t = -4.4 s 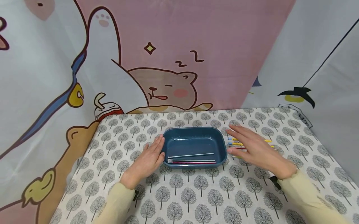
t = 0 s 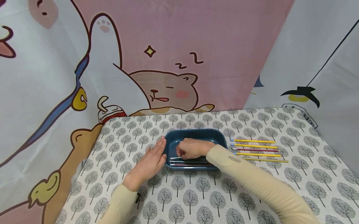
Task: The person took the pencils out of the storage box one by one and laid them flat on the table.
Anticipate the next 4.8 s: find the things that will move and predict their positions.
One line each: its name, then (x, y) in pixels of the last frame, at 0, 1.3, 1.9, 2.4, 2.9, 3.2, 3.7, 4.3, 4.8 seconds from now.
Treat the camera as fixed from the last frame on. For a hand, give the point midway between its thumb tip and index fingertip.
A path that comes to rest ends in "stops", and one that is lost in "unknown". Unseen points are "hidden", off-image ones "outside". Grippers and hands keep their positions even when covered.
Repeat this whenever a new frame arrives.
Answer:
teal pencil with white eraser: (192, 157) (201, 139) (221, 137) (237, 139) (250, 143) (257, 147) (261, 153) (263, 159) (263, 161)
right hand: (185, 158) (192, 139) (213, 138) (229, 139) (242, 142) (246, 146) (250, 155) (251, 161) (252, 163)

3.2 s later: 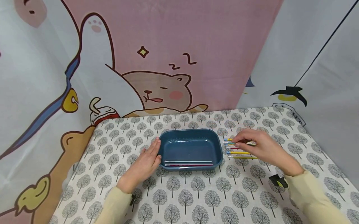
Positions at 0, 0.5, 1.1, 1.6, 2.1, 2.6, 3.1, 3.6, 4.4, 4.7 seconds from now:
teal pencil with white eraser: (250, 146) (254, 152) (255, 157) (255, 159) stops
right hand: (239, 145) (243, 154) (244, 160) (245, 161) (245, 162) (244, 162) (244, 162) (244, 162) (241, 151) (237, 147)

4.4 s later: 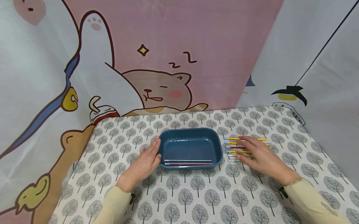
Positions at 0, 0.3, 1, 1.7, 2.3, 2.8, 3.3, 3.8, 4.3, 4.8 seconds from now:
right hand: (240, 150) (237, 146) (213, 143) (192, 149) (184, 154) (182, 157) (183, 161) (184, 164) (185, 164) (185, 157)

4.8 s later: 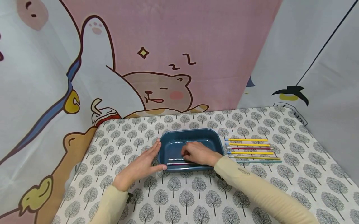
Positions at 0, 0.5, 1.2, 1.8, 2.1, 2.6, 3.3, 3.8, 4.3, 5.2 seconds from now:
teal pencil with white eraser: (191, 160) (191, 161) (191, 159) (192, 158) (193, 155) (194, 148) (201, 144) (214, 142) (229, 141) (252, 151)
right hand: (186, 158) (183, 157) (186, 160) (187, 158) (187, 155) (188, 148) (197, 142) (211, 140) (227, 139) (248, 151)

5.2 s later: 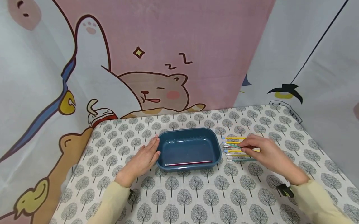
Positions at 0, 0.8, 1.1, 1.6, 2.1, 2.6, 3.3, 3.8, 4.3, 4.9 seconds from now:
teal pencil with white eraser: (248, 149) (253, 159) (254, 162) (255, 163) stops
right hand: (245, 149) (247, 161) (248, 163) (248, 164) (248, 165) (248, 165) (248, 166) (248, 166) (248, 166) (245, 156)

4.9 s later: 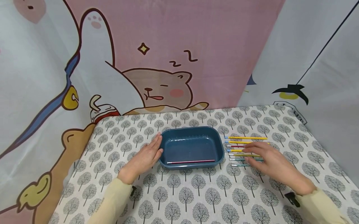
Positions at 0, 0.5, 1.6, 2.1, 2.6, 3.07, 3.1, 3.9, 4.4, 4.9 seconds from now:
red pencil: (191, 162) (191, 162) (191, 162) (191, 162) (191, 162) (191, 162) (191, 162) (191, 162) (192, 159) (194, 149)
right hand: (248, 157) (231, 149) (188, 148) (182, 151) (181, 156) (182, 159) (182, 159) (184, 163) (187, 160) (188, 149)

